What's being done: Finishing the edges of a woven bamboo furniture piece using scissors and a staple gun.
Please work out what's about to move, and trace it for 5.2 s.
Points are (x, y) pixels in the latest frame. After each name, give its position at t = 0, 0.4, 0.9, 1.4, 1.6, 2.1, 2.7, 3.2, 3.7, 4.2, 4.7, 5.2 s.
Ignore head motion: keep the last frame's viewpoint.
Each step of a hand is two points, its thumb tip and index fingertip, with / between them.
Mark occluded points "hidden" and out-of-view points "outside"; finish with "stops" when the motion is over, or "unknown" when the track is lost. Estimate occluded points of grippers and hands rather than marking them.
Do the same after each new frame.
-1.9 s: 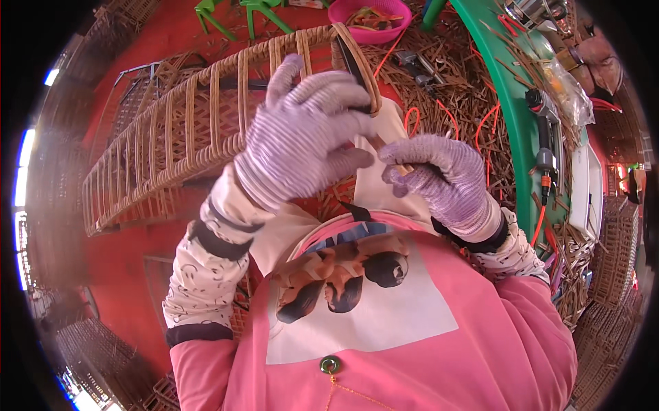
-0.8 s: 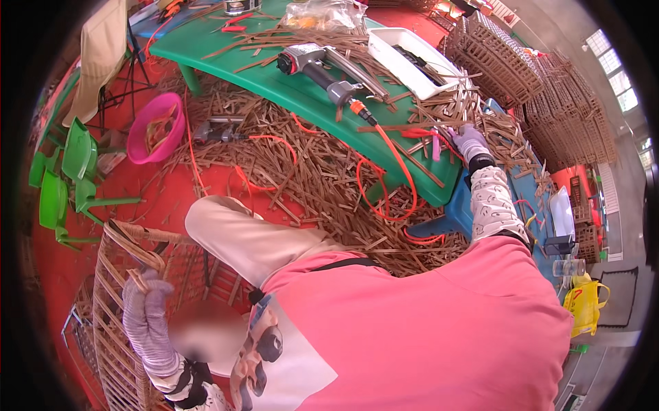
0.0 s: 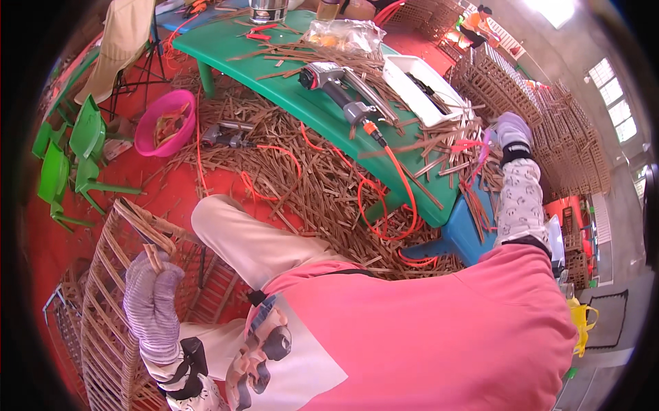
pink-handled scissors: (478, 149) (332, 63) (157, 222) (211, 213) (223, 241) (215, 243) (215, 251) (210, 258) (224, 265) (399, 141) (401, 155) (401, 155)
doubled brown weaving strip: (153, 257) (167, 253) (182, 249) (158, 252) (163, 251) (173, 253) (185, 250) (190, 266) (188, 275) (174, 270) (160, 265) (147, 259)
left hand: (166, 274)/(170, 275) (178, 273)/(171, 264) (191, 278)/(181, 263) (163, 271)/(173, 263) (167, 270)/(174, 264) (180, 270)/(179, 266) (195, 275)/(182, 260) (194, 282)/(180, 270) (194, 293)/(181, 280) (206, 303)/(200, 289) (157, 258)/(158, 245) (155, 277)/(136, 247)
right hand: (493, 118)/(500, 119) (352, 106)/(358, 99) (192, 272)/(154, 230) (238, 239)/(213, 209) (245, 255)/(221, 223) (240, 254)/(217, 223) (244, 276)/(219, 232) (242, 265)/(208, 227) (251, 285)/(227, 246) (387, 151)/(400, 130) (232, 237)/(205, 209) (192, 285)/(187, 272)

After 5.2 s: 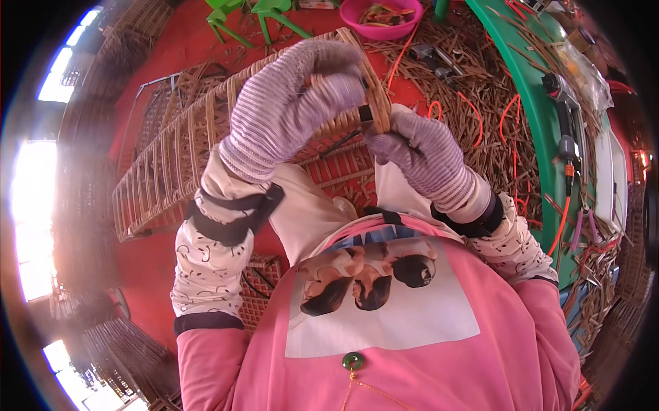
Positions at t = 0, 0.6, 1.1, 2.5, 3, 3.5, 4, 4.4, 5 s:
doubled brown weaving strip: (367, 90) (357, 120) (364, 108) (356, 128) (383, 144) (378, 140) (391, 163) (383, 164) (379, 170)
left hand: (366, 112)/(356, 72) (348, 143)/(334, 105) (348, 139)/(338, 106) (338, 144)/(332, 118) (337, 140)/(331, 85) (337, 145)/(344, 111) (345, 142)/(345, 111) stops
right hand: (369, 151)/(371, 136) (358, 152)/(351, 141) (384, 159)/(382, 130) (362, 137)/(355, 109) (394, 176)/(394, 169) (360, 175)/(354, 162) (379, 196)/(371, 198) (370, 195)/(366, 196) (388, 212)/(386, 209)

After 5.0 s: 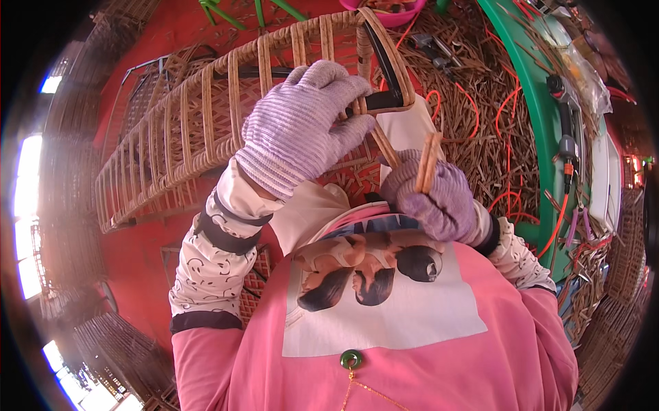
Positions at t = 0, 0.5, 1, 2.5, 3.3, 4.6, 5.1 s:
doubled brown weaving strip: (393, 156) (399, 151) (411, 144) (396, 159) (329, 8) (440, 150) (414, 64)
left hand: (361, 124)/(362, 88) (359, 120)/(361, 87) (358, 117)/(363, 82) (372, 118)/(371, 88) (383, 126)/(373, 90) (394, 119)/(374, 88) (399, 126)/(373, 106)
right hand: (402, 201)/(399, 198) (415, 197)/(411, 195) (440, 179)/(430, 191) (417, 192)/(402, 196) (334, 36)/(356, 29) (416, 104)/(417, 151) (416, 95)/(410, 88)

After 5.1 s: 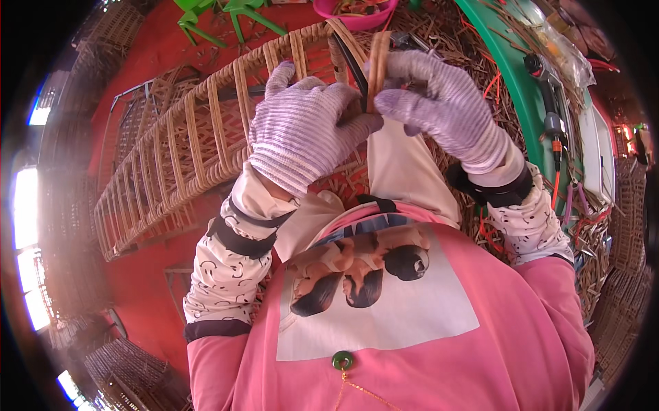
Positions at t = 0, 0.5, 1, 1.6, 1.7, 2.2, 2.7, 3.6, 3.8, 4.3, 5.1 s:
doubled brown weaving strip: (378, 64) (376, 140) (399, 104) (382, 116) (386, 118) (347, 119) (335, 115) (338, 93) (338, 95) (337, 112) (358, 97)
left hand: (374, 125)/(347, 109) (357, 115)/(350, 92) (340, 121)/(342, 102) (360, 133)/(347, 101) (359, 128)/(348, 93) (337, 92)/(340, 70) (346, 86)/(347, 81) (344, 106)/(351, 86) (342, 108)/(350, 85) (350, 123)/(342, 92) (349, 128)/(354, 114)
right hand: (383, 93)/(378, 87) (388, 167)/(381, 151) (382, 125)/(375, 113) (371, 133)/(371, 123) (374, 135)/(373, 123) (369, 136)/(368, 124) (384, 134)/(383, 118) (374, 127)/(376, 114) (371, 113)/(373, 98) (362, 102)/(357, 88) (371, 85)/(357, 81)

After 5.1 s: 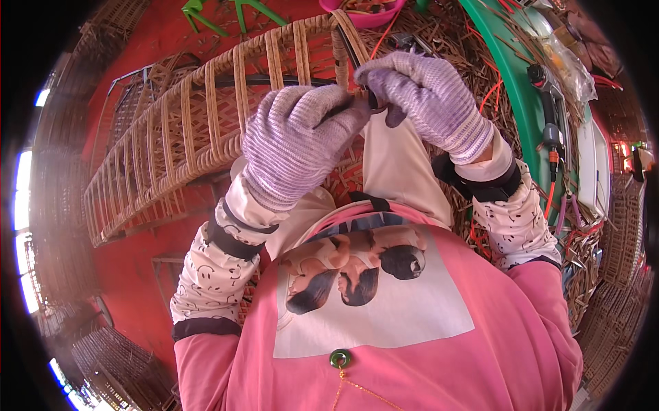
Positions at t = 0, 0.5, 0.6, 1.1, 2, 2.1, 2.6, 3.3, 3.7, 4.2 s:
doubled brown weaving strip: (359, 92) (355, 98) (353, 98) (334, 82) (332, 104) (335, 93) (347, 42) (374, 135) (360, 130) (389, 133)
left hand: (348, 124)/(354, 110) (351, 126)/(353, 111) (350, 124)/(353, 106) (327, 85)/(332, 71) (342, 62)/(342, 57) (342, 65)/(343, 62) (346, 63)/(337, 56) (324, 118)/(321, 90) (320, 113)/(329, 86) (338, 115)/(346, 75)
right hand: (374, 81)/(359, 77) (371, 101)/(362, 86) (371, 103)/(362, 89) (373, 132)/(369, 114) (364, 124)/(372, 81) (363, 124)/(372, 81) (362, 129)/(371, 87) (389, 167)/(390, 151) (443, 168)/(444, 157) (380, 162)/(367, 140)

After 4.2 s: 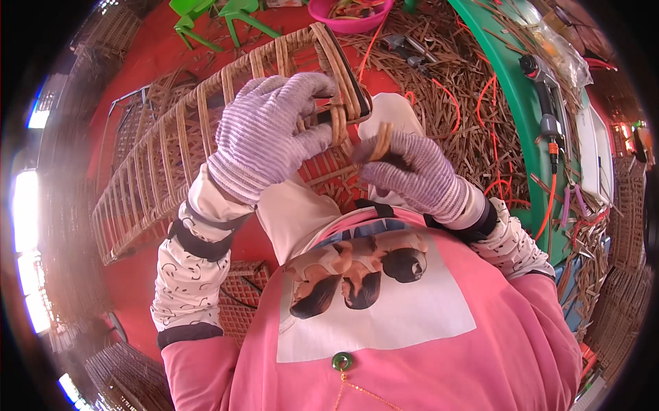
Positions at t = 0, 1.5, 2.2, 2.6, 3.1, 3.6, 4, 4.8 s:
doubled brown weaving strip: (379, 144) (356, 136) (356, 136) (356, 136) (356, 136) (356, 136) (356, 136) (322, 127)
slim metal prying tool: hidden (615, 254) (388, 133) (405, 129) (392, 124) (388, 126) (374, 146) (379, 143)
left hand: (327, 131)/(332, 90) (328, 134)/(333, 98) (316, 134)/(325, 69) (323, 134)/(326, 71) (324, 133)/(332, 72) (321, 134)/(328, 71) (324, 135)/(324, 81) (297, 106)/(306, 90)
right hand: (372, 174)/(359, 153) (601, 247)/(600, 246) (451, 169)/(410, 132) (480, 156)/(413, 135) (472, 145)/(398, 126) (473, 144)/(388, 130) (420, 188)/(378, 148) (419, 184)/(398, 137)

